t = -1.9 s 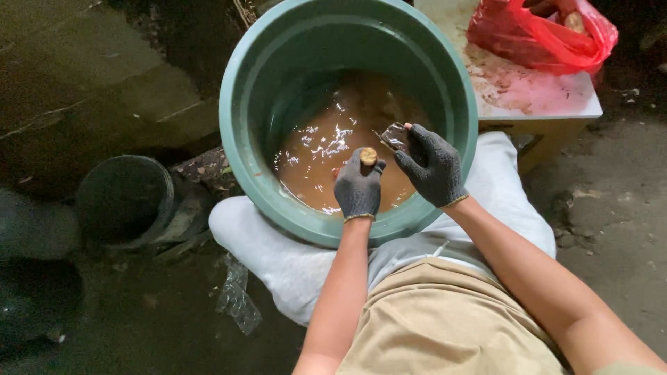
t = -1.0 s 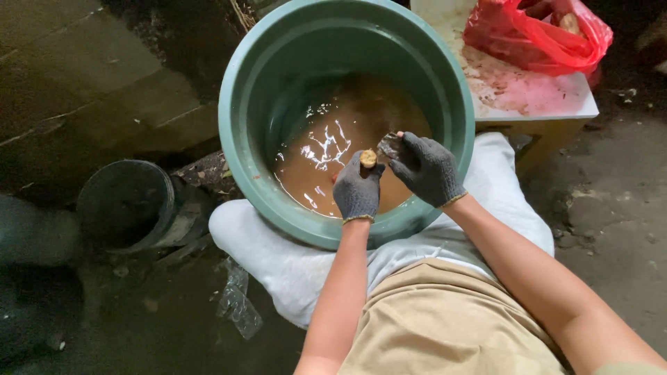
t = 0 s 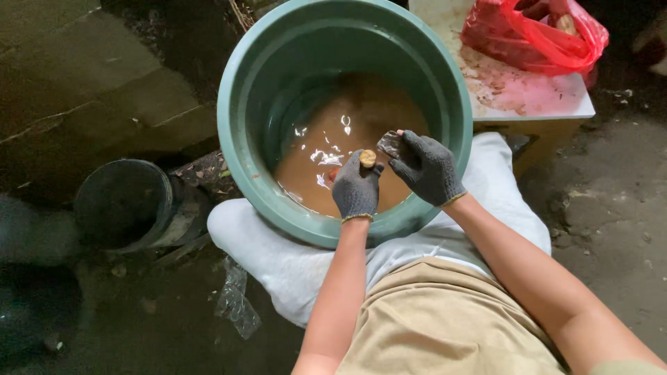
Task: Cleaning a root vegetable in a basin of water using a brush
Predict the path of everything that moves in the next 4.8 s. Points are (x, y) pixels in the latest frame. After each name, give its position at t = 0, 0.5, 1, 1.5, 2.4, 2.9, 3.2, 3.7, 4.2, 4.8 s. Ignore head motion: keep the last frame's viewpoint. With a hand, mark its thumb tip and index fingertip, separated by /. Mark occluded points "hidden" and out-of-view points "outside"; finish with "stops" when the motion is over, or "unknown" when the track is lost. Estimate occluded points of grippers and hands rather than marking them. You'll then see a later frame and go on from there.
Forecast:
orange root vegetable: (367, 162) (351, 161) (374, 168) (378, 169) stops
small scrub brush: (393, 146) (388, 153) (390, 146) (390, 150) (389, 158) (401, 145) (400, 150) (395, 159) (403, 150) (393, 155)
left hand: (383, 167)/(365, 153) (370, 154)/(347, 152) (390, 172)/(371, 158) (392, 175)/(380, 170) (394, 175)/(380, 170) (396, 177)/(377, 170) (396, 176)/(380, 174) (393, 177)/(381, 173) stops
right hand: (388, 160)/(399, 133) (388, 165)/(400, 148) (393, 161)/(401, 145) (390, 166)/(402, 146) (391, 172)/(400, 149) (399, 160)/(406, 134) (400, 167)/(407, 141) (395, 171)/(403, 152) (399, 159)/(409, 147) (390, 169)/(400, 150)

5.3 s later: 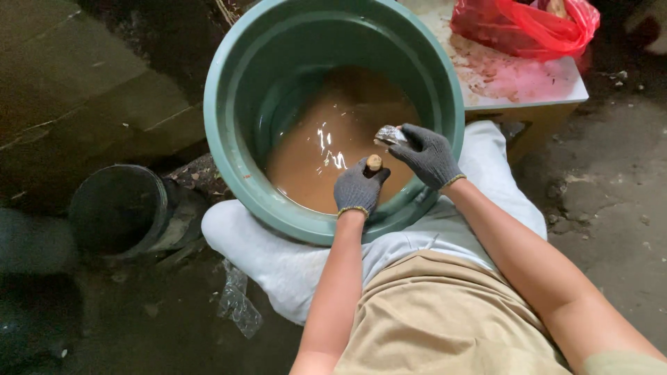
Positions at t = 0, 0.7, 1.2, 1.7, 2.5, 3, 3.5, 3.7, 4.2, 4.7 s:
orange root vegetable: (373, 166) (366, 161) (344, 157) (352, 156) (366, 172) (366, 167) (364, 164) (365, 171) (361, 162) (367, 163)
small scrub brush: (392, 136) (393, 136) (385, 160) (375, 150) (367, 163) (385, 145) (373, 150) (368, 154) (373, 149) (382, 152)
left hand: (390, 173)/(375, 172) (382, 164)/(365, 157) (319, 154)/(316, 159) (343, 154)/(338, 160) (366, 165)/(358, 176) (377, 164)/(362, 162) (366, 161)/(365, 176) (364, 165)/(361, 171) (355, 159)/(356, 168) (362, 160)/(357, 168)
right hand: (391, 151)/(400, 132) (387, 150)/(402, 131) (393, 169)/(397, 153) (375, 162)/(382, 149) (370, 169)/(378, 156) (387, 145)/(388, 135) (376, 163)/(380, 159) (368, 173)/(376, 149) (375, 167)/(382, 145) (382, 166)/(391, 155)

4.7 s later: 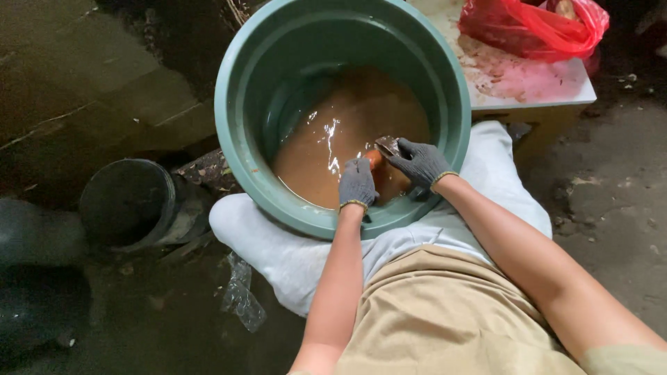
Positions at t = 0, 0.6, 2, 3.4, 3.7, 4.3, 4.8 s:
small scrub brush: (388, 147) (378, 156) (380, 153) (381, 151) (383, 147) (381, 145) (380, 151)

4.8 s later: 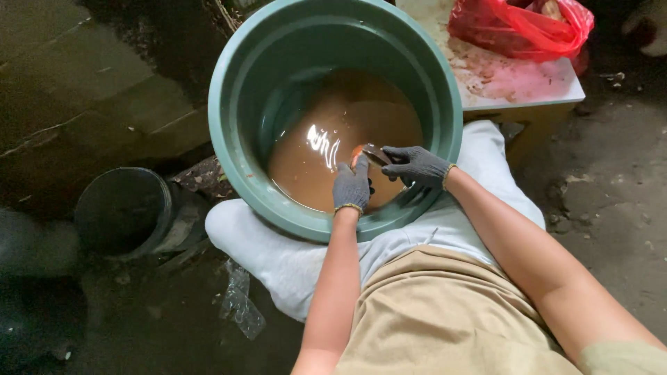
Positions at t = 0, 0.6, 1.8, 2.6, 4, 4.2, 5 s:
small scrub brush: (376, 156) (377, 154) (382, 152) (382, 147) (384, 145) (382, 152) (378, 148)
left hand: (366, 157)/(356, 173) (369, 161)/(354, 168) (368, 169)/(360, 154) (368, 154)/(359, 161) stops
right hand: (384, 170)/(381, 150) (385, 163)/(387, 148) (394, 161)/(393, 145) (384, 162)/(390, 143) (389, 154)/(396, 139) (391, 155)/(391, 144) (383, 157)/(386, 142)

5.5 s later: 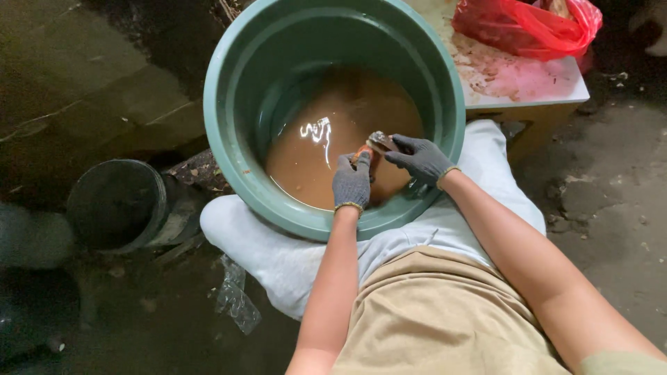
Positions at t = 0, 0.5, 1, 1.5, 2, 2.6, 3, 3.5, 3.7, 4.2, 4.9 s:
left hand: (369, 154)/(359, 161) (366, 154)/(357, 161) (367, 153)/(357, 161) (365, 154)/(356, 160) (371, 154)/(361, 161) (372, 154)/(361, 161) (371, 155)/(361, 160) (371, 152)/(361, 158) (376, 158)/(361, 158) (382, 165)/(362, 160) (377, 160)/(359, 163)

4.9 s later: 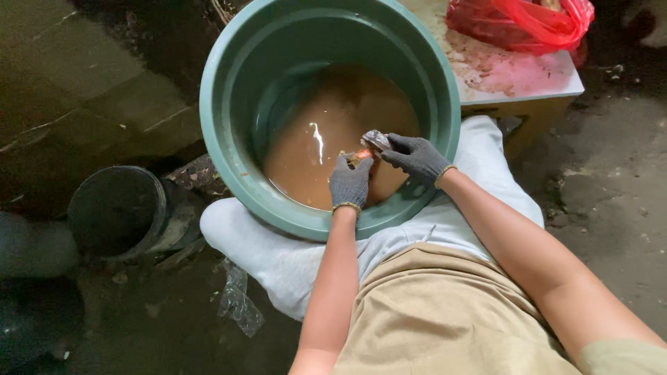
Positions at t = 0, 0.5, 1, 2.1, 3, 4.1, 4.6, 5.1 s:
small scrub brush: (376, 143) (378, 140) (377, 149) (380, 141) (377, 142) (410, 116) (388, 132) (382, 138)
left hand: (373, 157)/(355, 160) (374, 158)/(356, 158) (372, 157)/(353, 159) (375, 157)/(359, 159) (372, 155)/(356, 157) (360, 151)/(350, 158) stops
right hand: (380, 154)/(387, 138) (385, 153)/(386, 141) (384, 156)/(385, 147) (383, 152)/(388, 137) (386, 156)/(389, 140) (424, 112)/(414, 127) (387, 147)/(402, 135) (386, 150)/(399, 147)

